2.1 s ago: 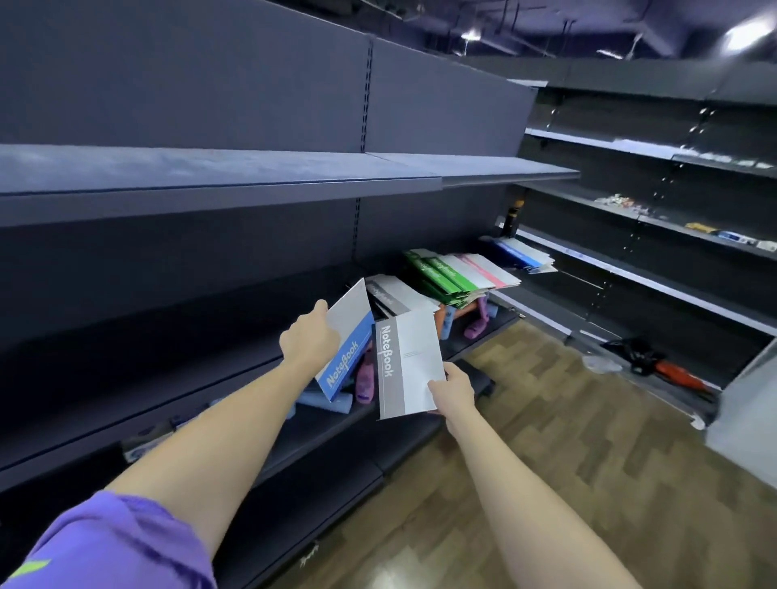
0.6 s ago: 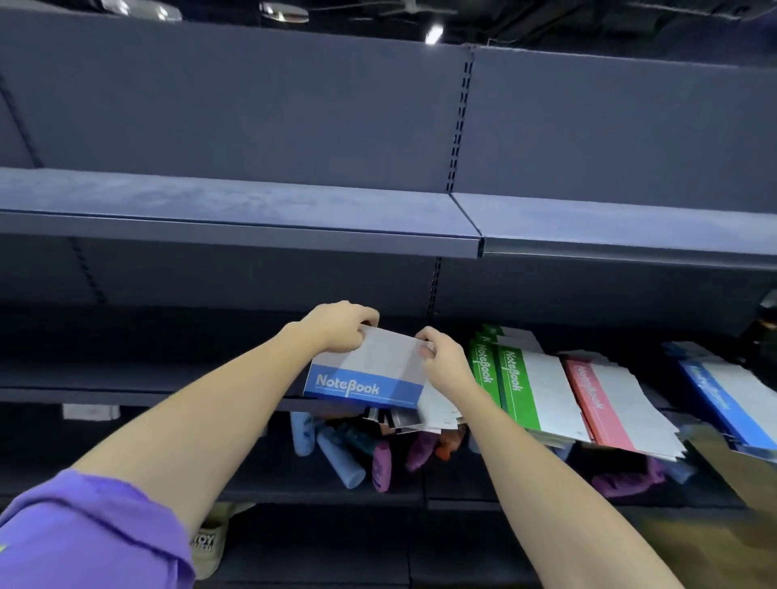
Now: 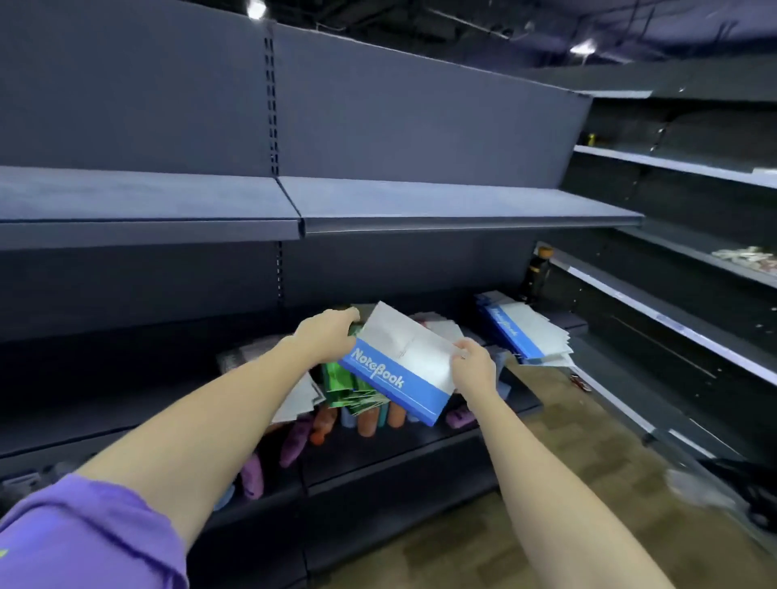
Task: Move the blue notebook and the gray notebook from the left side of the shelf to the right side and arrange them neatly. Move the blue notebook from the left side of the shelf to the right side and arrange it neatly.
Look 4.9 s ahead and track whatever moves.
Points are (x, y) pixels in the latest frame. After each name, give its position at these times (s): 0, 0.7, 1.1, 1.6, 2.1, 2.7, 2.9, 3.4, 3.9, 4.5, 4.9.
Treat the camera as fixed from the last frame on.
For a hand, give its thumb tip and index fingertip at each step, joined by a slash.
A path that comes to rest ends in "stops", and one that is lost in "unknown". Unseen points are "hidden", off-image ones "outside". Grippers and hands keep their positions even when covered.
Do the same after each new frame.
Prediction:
blue and white notebook: (402, 362) (537, 326) (531, 331) stops
left hand: (353, 335)/(356, 317) (499, 331)/(495, 323) (493, 330)/(489, 322) (404, 339)/(400, 329) (89, 436)/(82, 412) outside outside outside outside outside outside
right hand: (462, 360)/(453, 349) (588, 341)/(581, 333) (558, 341)/(555, 321) (436, 349)/(432, 330) (163, 424)/(158, 396) outside outside outside outside outside outside

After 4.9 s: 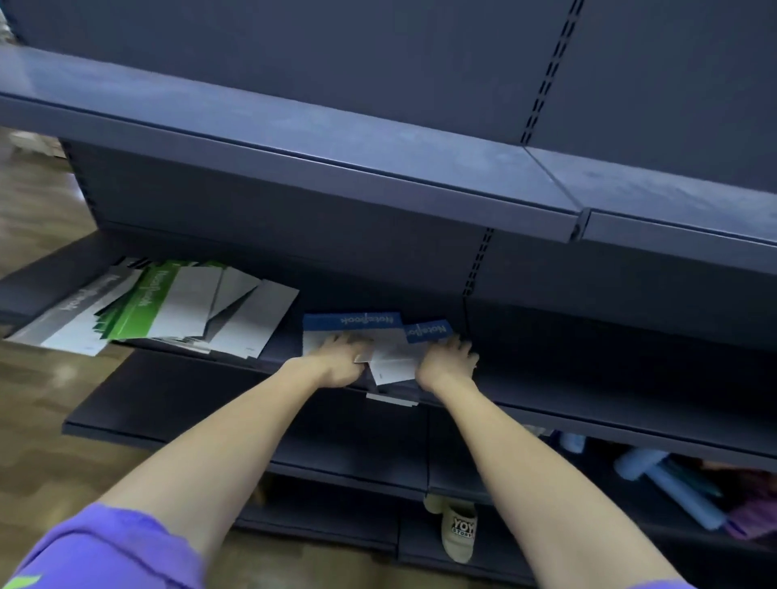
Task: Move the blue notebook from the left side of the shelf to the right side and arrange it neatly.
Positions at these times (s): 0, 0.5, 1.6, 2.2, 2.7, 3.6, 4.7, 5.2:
blue and white notebook: (350, 338) (343, 344) (333, 364) (344, 369) (439, 433) outside outside outside
blue and white notebook: (410, 351) (430, 349) (422, 371) (429, 376) (518, 443) outside outside outside
left hand: (358, 361)/(369, 341) (357, 349)/(341, 334) (358, 363)/(331, 350) (341, 379)/(327, 351) (400, 426)/(404, 413) outside outside outside
right hand: (430, 367)/(437, 346) (400, 376)/(410, 353) (442, 417)/(418, 385) (425, 409)/(438, 399) (549, 489)/(533, 454) outside outside outside

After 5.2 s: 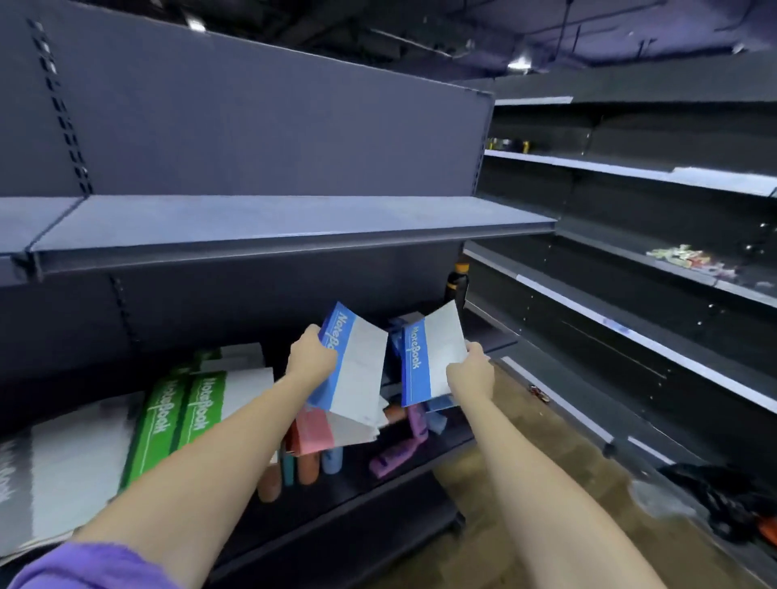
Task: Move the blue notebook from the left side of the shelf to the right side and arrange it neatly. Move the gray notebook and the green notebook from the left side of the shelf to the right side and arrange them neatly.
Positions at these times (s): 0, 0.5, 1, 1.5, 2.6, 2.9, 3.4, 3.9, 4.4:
blue and white notebook: (350, 364) (400, 346) (418, 355) stops
blue and white notebook: (433, 355) (449, 374) (451, 390) stops
left hand: (322, 353)/(322, 348) (380, 339)/(377, 333) (383, 351)/(376, 338) (172, 392)/(171, 373) unknown
right hand: (462, 371)/(462, 355) (458, 347)/(456, 341) (441, 341)/(434, 330) (227, 379)/(226, 355) outside unknown

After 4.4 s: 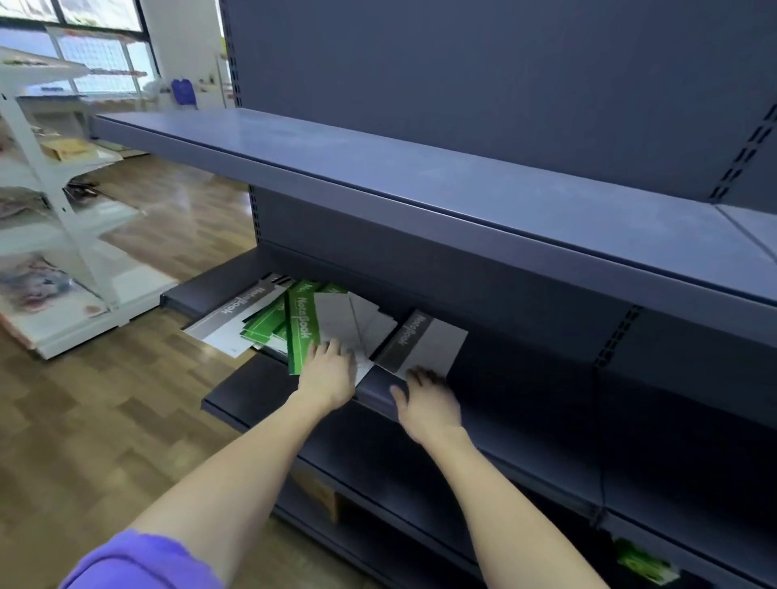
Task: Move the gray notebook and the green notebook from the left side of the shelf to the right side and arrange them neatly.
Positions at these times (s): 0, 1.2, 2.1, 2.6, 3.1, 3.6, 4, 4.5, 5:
green and white notebook: (323, 334) (455, 395) (459, 452) outside outside hidden hidden hidden hidden
gray and white notebook: (422, 347) (516, 423) (509, 493) outside outside hidden hidden outside outside
left hand: (348, 369)/(348, 356) (467, 425)/(455, 405) (415, 477)/(416, 443) outside outside outside unknown
right hand: (397, 382)/(410, 369) (519, 446)/(544, 447) (567, 554)/(566, 536) outside unknown

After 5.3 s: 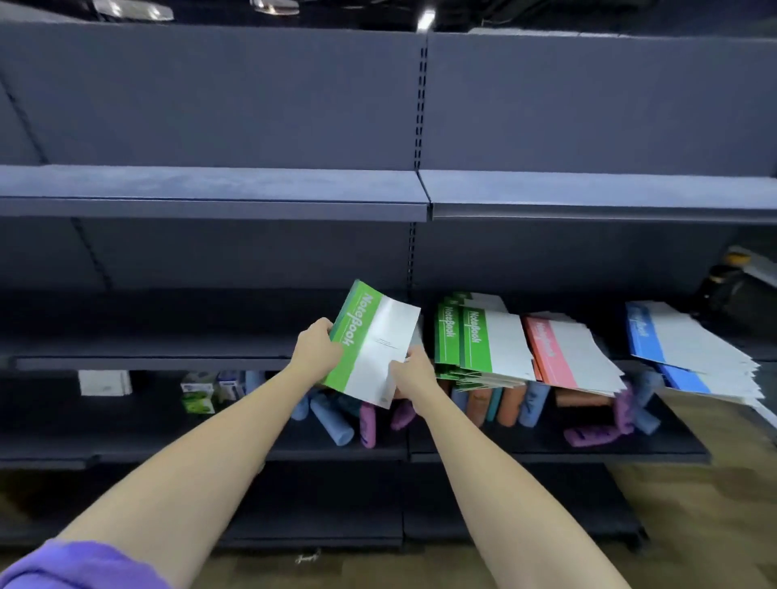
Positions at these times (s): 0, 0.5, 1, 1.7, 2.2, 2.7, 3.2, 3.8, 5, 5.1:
green and white notebook: (371, 344) (485, 337) stops
left hand: (330, 343)/(335, 340) (416, 339)/(426, 331) (417, 344)/(416, 335) (240, 376)/(227, 377) (71, 411)/(55, 400) outside outside outside outside outside
right hand: (393, 369)/(392, 358) (520, 352)/(522, 344) (491, 342)/(492, 337) (275, 388)/(280, 364) (104, 417)/(119, 388) outside/(16, 339) outside outside outside outside

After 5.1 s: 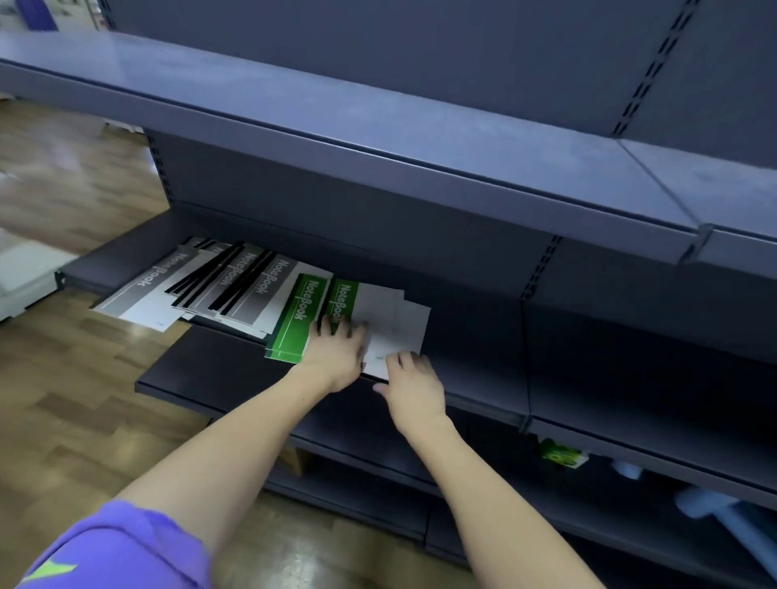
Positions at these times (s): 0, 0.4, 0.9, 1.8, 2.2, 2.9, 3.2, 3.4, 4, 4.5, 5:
green and white notebook: (364, 321) (366, 329) (401, 351) (444, 424) (596, 503) outside outside outside outside outside outside
gray and white notebook: (401, 338) (450, 358) (464, 377) (513, 466) (702, 581) outside outside outside outside outside outside
green and white notebook: (303, 319) (301, 331) (313, 336) (313, 336) (313, 336) hidden hidden hidden hidden hidden hidden
left hand: (361, 349)/(361, 320) (389, 370)/(366, 333) (412, 389)/(411, 375) (406, 454)/(416, 437) (552, 503)/(573, 495) outside outside outside outside outside outside
right hand: (379, 410)/(395, 384) (491, 416)/(470, 389) (490, 418)/(496, 402) (563, 537)/(546, 508) outside outside outside outside outside outside outside

